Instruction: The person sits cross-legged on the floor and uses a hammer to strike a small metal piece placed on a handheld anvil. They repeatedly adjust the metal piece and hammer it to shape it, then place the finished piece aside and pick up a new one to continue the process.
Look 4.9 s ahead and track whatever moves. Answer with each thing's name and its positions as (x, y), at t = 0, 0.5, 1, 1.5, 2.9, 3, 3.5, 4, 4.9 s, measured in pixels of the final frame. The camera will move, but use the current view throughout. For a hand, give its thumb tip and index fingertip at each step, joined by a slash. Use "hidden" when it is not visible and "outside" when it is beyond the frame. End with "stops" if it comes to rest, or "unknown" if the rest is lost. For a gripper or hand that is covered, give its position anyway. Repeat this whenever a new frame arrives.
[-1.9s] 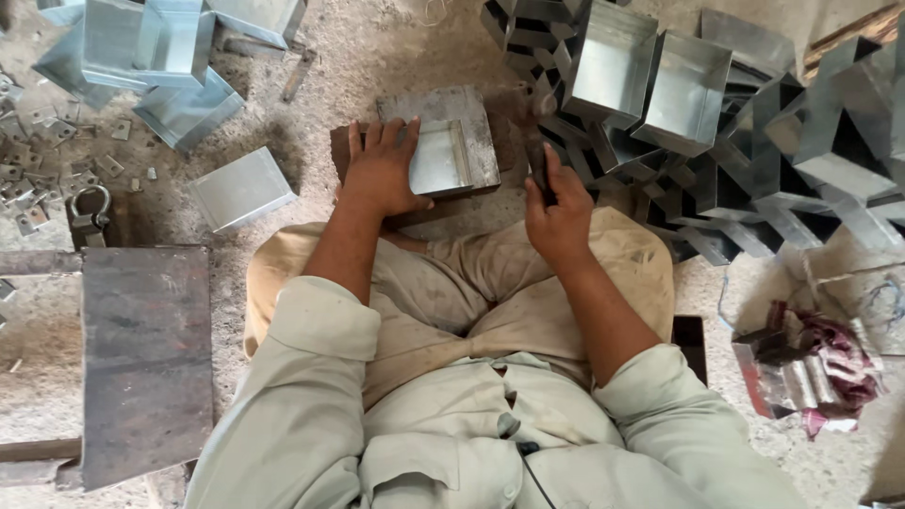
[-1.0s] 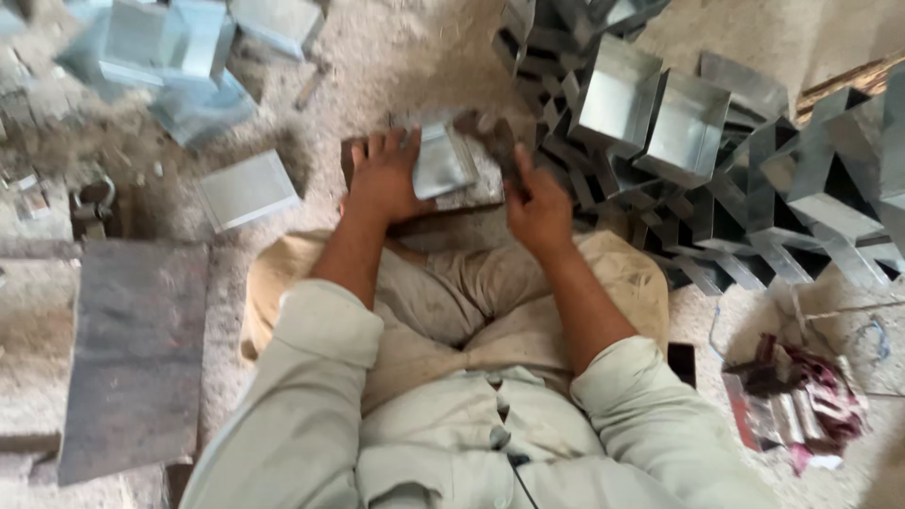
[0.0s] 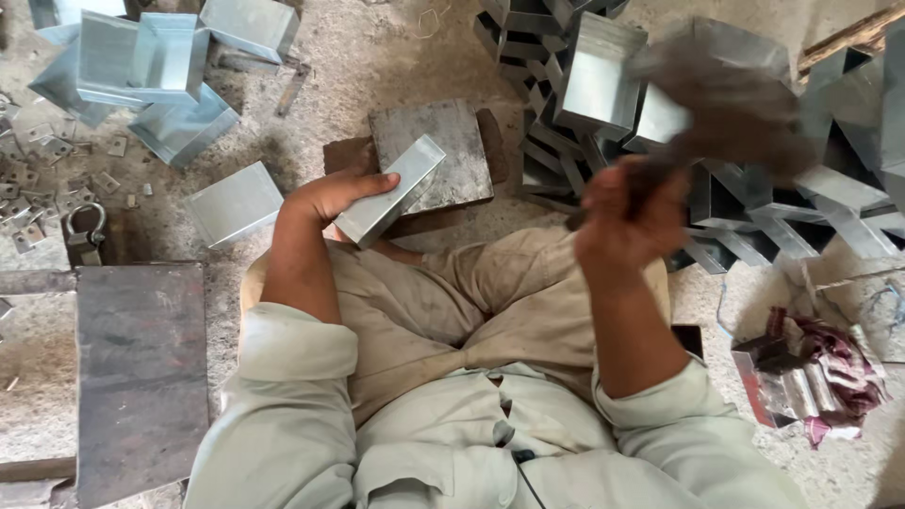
metal hammer: (676, 148) (505, 216) (663, 145) (542, 165) (529, 200) (532, 198) (528, 190) (507, 196) (499, 207)
shallow sheet-metal box: (390, 189) (406, 127) (410, 135) (405, 130) (410, 162) (409, 159) (387, 179) (387, 172) (211, 19)
left hand: (392, 180)/(372, 159) (418, 188)/(349, 92) (434, 193)/(368, 104) (433, 190)/(366, 103) (448, 161)/(382, 128) (447, 163)/(388, 129) (360, 161)/(277, 120) (384, 186)/(362, 221) (234, 67)/(228, 67)
right hand: (618, 177)/(638, 158) (501, 234)/(500, 214) (606, 186)/(669, 151) (536, 198)/(549, 158) (521, 209)/(525, 185) (524, 208)/(528, 184) (523, 206)/(529, 183) (506, 211)/(507, 190) (492, 226)/(495, 189)

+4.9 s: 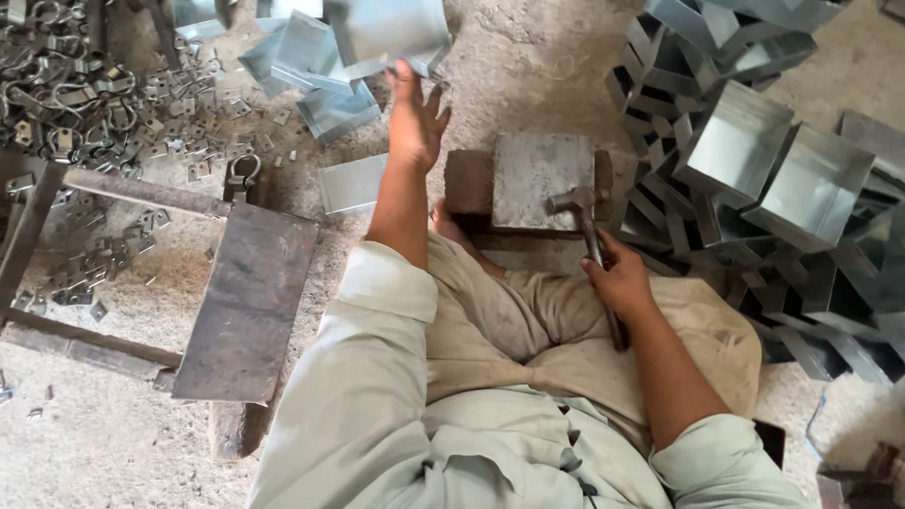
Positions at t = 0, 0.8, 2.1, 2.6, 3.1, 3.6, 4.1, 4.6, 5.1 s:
metal hammer: (594, 247) (585, 257) (803, 200) (612, 187) (691, 180) (601, 174) (690, 185) (667, 183) (624, 190)
shallow sheet-metal box: (735, 141) (737, 159) (514, 176) (521, 173) (563, 169) (571, 173) (555, 168) (527, 172) (523, 173)
left hand: (402, 72)/(392, 72) (498, 178)/(490, 164) (509, 174)/(517, 159) (511, 174)/(520, 158) (525, 160)/(527, 149) (534, 167)/(530, 154) (526, 162)/(541, 141) (532, 164)/(546, 157) (525, 164)/(537, 158)
right hand: (581, 264)/(594, 229) (712, 215)/(706, 191) (735, 205)/(796, 183) (615, 220)/(627, 178) (672, 226)/(701, 191) (610, 206)/(611, 174) (655, 218)/(714, 185) (647, 199)/(660, 180) (612, 213)/(633, 180)

